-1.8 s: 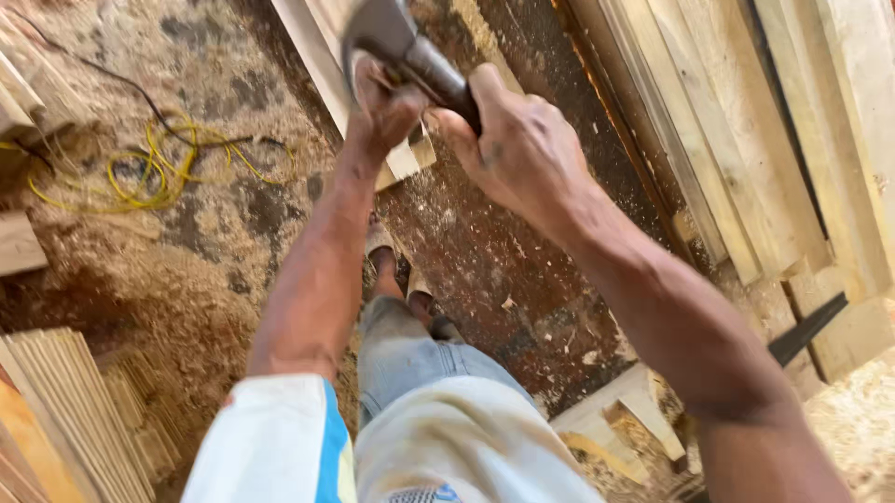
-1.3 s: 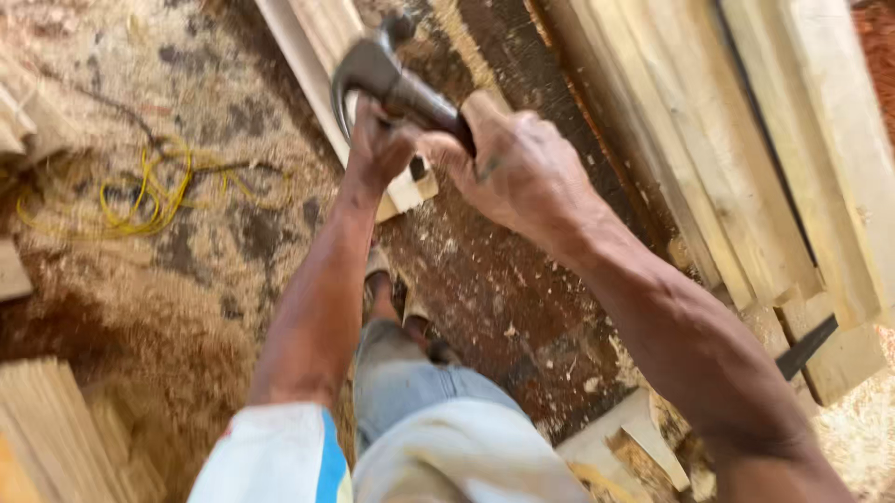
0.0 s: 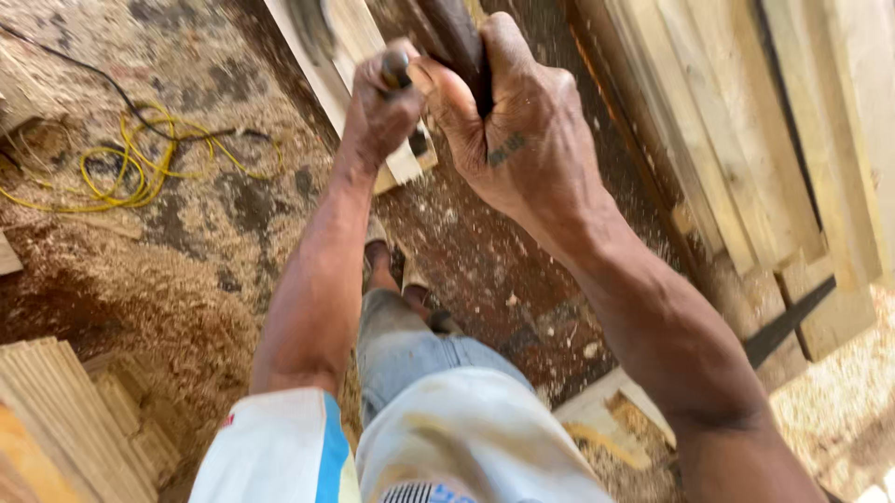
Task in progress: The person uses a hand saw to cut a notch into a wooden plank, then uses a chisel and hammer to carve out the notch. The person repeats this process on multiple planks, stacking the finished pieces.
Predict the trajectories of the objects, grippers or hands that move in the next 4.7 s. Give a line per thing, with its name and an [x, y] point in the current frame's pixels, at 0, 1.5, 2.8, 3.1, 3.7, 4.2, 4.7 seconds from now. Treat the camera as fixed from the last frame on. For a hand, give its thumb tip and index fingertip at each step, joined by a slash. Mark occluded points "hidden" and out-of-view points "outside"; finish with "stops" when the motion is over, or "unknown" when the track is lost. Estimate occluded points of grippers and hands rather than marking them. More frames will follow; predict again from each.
steel claw hammer: [436, 22] [441, 17] [596, 329] [576, 327] [469, 239] [369, 80] [434, 49]
dark-handled chisel: [399, 81] [397, 59] [366, 138] [373, 138] [391, 187] [355, 107] [364, 103]
left hand: [415, 73]/[430, 76] [416, 60]/[424, 64] [402, 116]/[389, 141] [412, 128]/[400, 146] [417, 164]/[413, 172] [381, 104]/[377, 107] [391, 87]/[389, 98]
right hand: [439, 58]/[473, 62] [442, 94]/[474, 97] [584, 353]/[574, 352] [564, 364]/[553, 351] [460, 267]/[475, 254] [383, 128]/[428, 133] [375, 88]/[423, 118]

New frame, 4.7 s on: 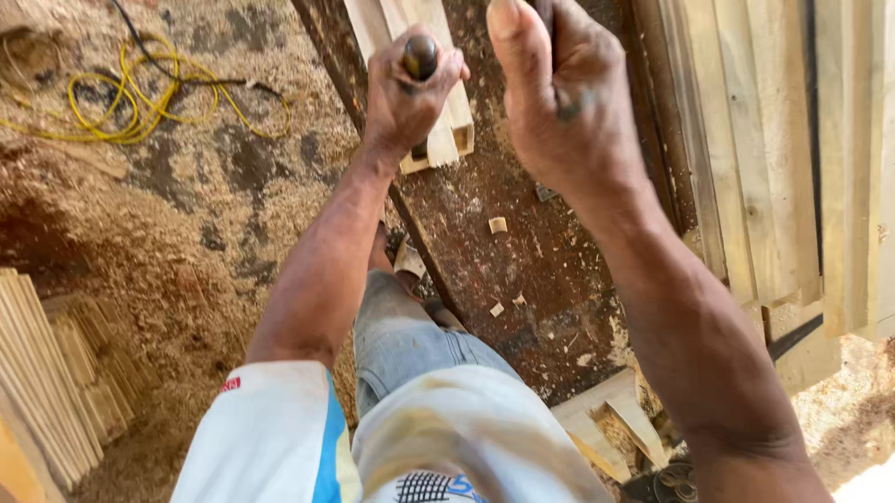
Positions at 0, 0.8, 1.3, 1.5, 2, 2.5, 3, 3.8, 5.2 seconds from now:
steel claw hammer: [540, 11] [418, 59] [540, 132] [586, 169] [618, 224] [598, 234] [465, 140] outside [485, 116]
dark-handled chisel: [420, 67] [394, 99] [384, 103] [361, 123] [425, 91] [425, 95] [416, 132] [413, 49] [384, 133]
left hand: [451, 54]/[446, 66] [438, 51]/[428, 51] [413, 59]/[420, 68] [361, 49]/[379, 74] [470, 101]/[452, 124] [474, 105]/[456, 127] [458, 111]/[450, 111] [445, 57]/[432, 27] [396, 65]/[416, 90]
right hand: [475, 43]/[503, 86] [437, 92]/[481, 107] [529, 175]/[534, 187] [572, 215]/[568, 228] [603, 277]/[586, 279] [589, 284]/[574, 288] [486, 207]/[521, 204] [461, 79]/[496, 86] [486, 163]/[504, 163]

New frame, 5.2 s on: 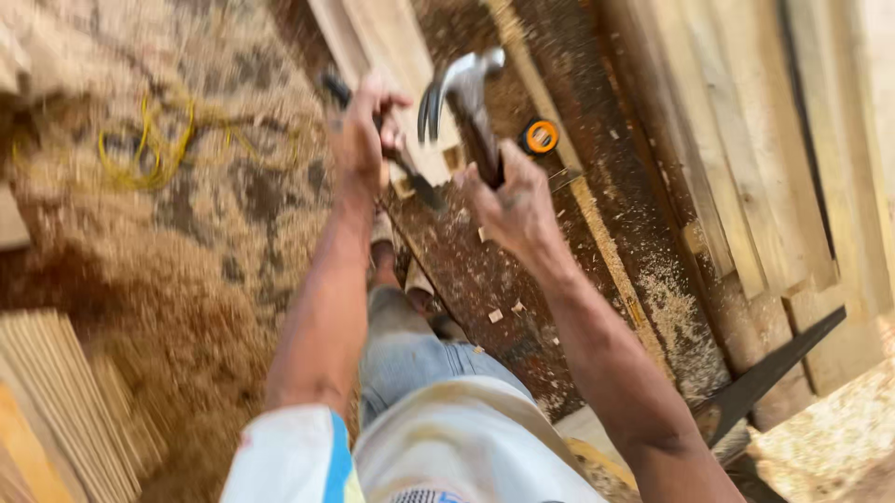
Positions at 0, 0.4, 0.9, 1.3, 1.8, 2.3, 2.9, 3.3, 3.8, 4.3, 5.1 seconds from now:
steel claw hammer: [473, 119] [579, 238] [593, 312] stops
dark-handled chisel: [380, 137] [598, 275] stops
pinkish grained wooden plank: [371, 42] [371, 42] [371, 42] outside outside outside outside hidden hidden hidden outside
pale yellow wooden plank: [846, 119] [846, 119] [846, 119] [846, 119] [846, 119] [846, 119] [846, 119] [846, 119] [846, 119] [846, 119] [612, 102]
left hand: [381, 70]/[404, 93] [491, 169]/[434, 146] [456, 179]/[396, 136] [390, 183]/[325, 122] [179, 155]/[144, 56] [180, 72]/[140, 38] outside unknown
right hand: [467, 163]/[487, 163] [551, 270]/[554, 276] [565, 324]/[584, 334] [586, 313]/[594, 327] [457, 197]/[467, 201] [484, 155]/[493, 163] outside [434, 80]/[435, 94] [693, 260]/[673, 265] [887, 322]/[861, 315] [667, 312]/[668, 298]

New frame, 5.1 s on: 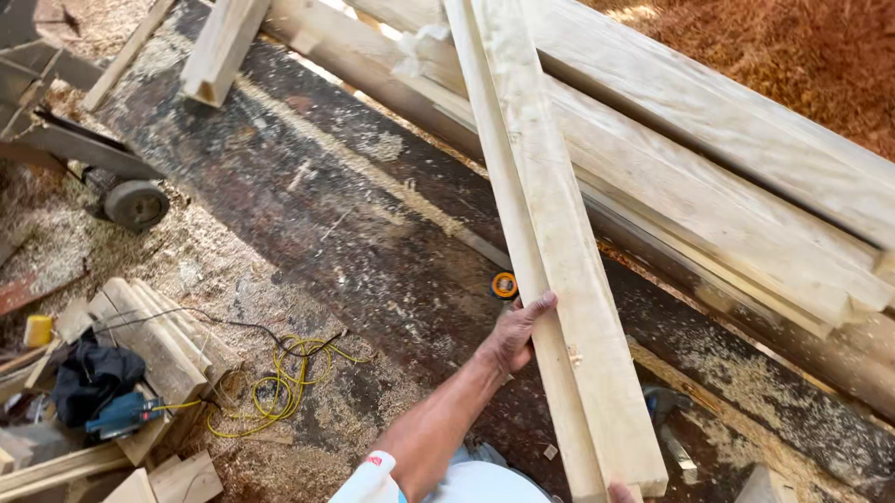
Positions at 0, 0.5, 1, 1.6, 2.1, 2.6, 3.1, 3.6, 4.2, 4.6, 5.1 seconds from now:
steel claw hammer: [660, 412] [660, 412] [660, 412] [670, 427] [636, 436] [586, 441] [586, 422] [521, 381] [444, 344] [445, 331] [417, 264]
dark-handled chisel: [668, 440] [668, 440] [668, 440] [668, 440] [668, 440] [417, 371] [433, 298] [437, 307] [433, 316] [430, 322] [418, 276]
pale yellow wooden plank: [548, 238] [432, 258] [366, 292] stops
left hand: [551, 301]/[554, 293] [454, 311]/[469, 310] [389, 322]/[374, 301] [569, 406]/[545, 368] [584, 440]/[575, 419] [460, 378]/[465, 376] [447, 311]/[444, 289] [448, 314]/[443, 298] [451, 311]/[454, 305] [448, 302]/[449, 297] [443, 270]/[440, 282]
right hand: [686, 406]/[692, 385] [522, 429]/[529, 415] [457, 368]/[459, 372] [652, 440]/[685, 427] [628, 444]/[639, 433] [576, 449]/[579, 436] [582, 462]/[593, 466] [525, 441]/[545, 410] [462, 393]/[494, 381] [453, 360]/[479, 346] [422, 310]/[446, 300]

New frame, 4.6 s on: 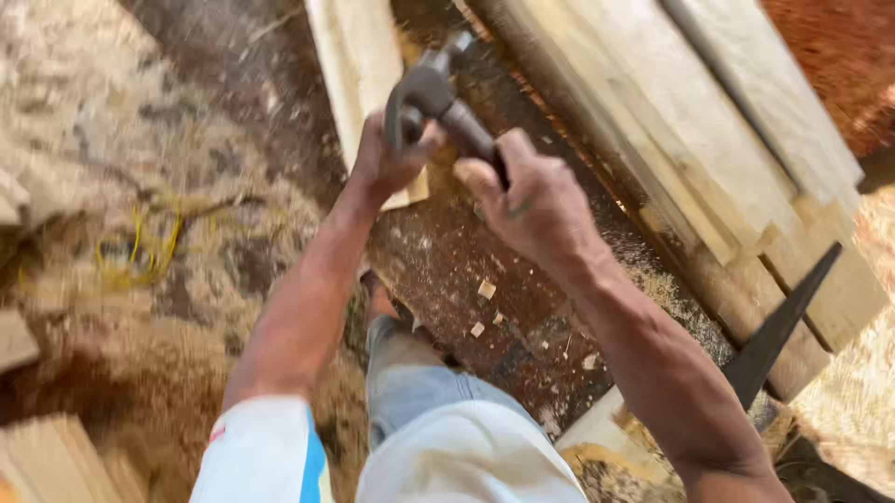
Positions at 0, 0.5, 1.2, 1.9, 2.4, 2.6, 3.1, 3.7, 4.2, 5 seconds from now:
steel claw hammer: [456, 119] outside [421, 42] [406, 24] [429, 21] [412, 6] [418, 64] [621, 217] [574, 251] [389, 46]
dark-handled chisel: [408, 129] [400, 70] [407, 106] [404, 102] [403, 98] [405, 98] [396, 127] [399, 101] [415, 114] [390, 90]
left hand: [436, 108]/[436, 104] [431, 71]/[423, 86] [430, 68]/[424, 77] [426, 64]/[425, 65] [434, 71]/[422, 73] [424, 82]/[425, 76] [430, 75]/[421, 66] [430, 74]/[426, 95] [447, 97]/[440, 114] [420, 62]/[422, 67]
right hand: [464, 155]/[491, 150] [452, 62]/[471, 71] [447, 95]/[472, 97] [430, 78]/[464, 84] [429, 51]/[448, 55] [426, 83]/[458, 90] [442, 104]/[474, 120] [595, 246]/[582, 243] [560, 288]/[550, 280] [417, 86]/[466, 87]

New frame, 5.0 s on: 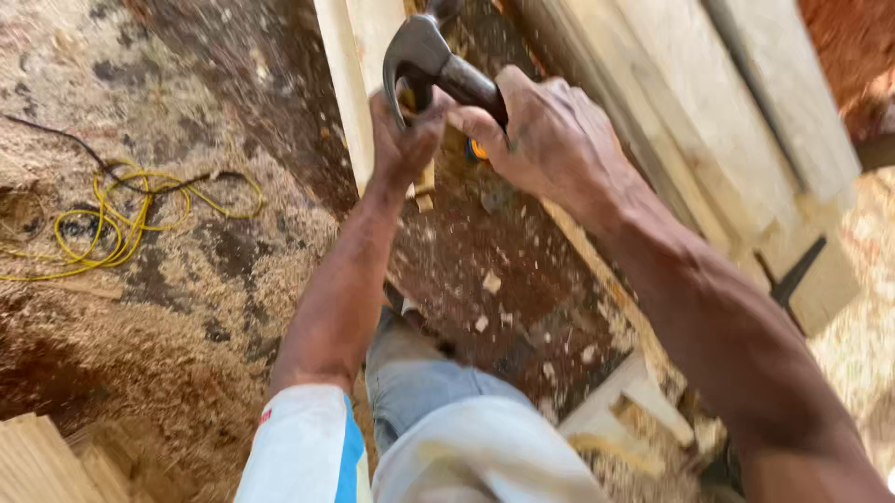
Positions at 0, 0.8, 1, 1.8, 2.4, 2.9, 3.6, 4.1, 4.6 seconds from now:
steel claw hammer: [456, 78] [544, 46] [541, 59] [479, 87] [531, 39] [531, 80] [455, 82] [457, 36] [403, 88]
dark-handled chisel: [418, 106] [424, 100] [432, 108] [437, 113] [422, 129] [425, 132] [426, 112] [427, 107] [404, 147]
left hand: [455, 81]/[456, 86] [451, 103]/[455, 113] [463, 96]/[464, 107] [473, 99]/[471, 101] [460, 100]/[459, 112] [453, 88]/[458, 92] [466, 102]/[468, 102] [454, 88]/[451, 85] [446, 99]/[446, 85]
right hand: [465, 114]/[512, 116] [522, 107]/[558, 126] [530, 119]/[561, 134] [479, 120]/[520, 126] [503, 58]/[538, 77] [532, 127]/[566, 135] [466, 120]/[504, 124] [447, 79]/[482, 80] [421, 106]/[472, 102]

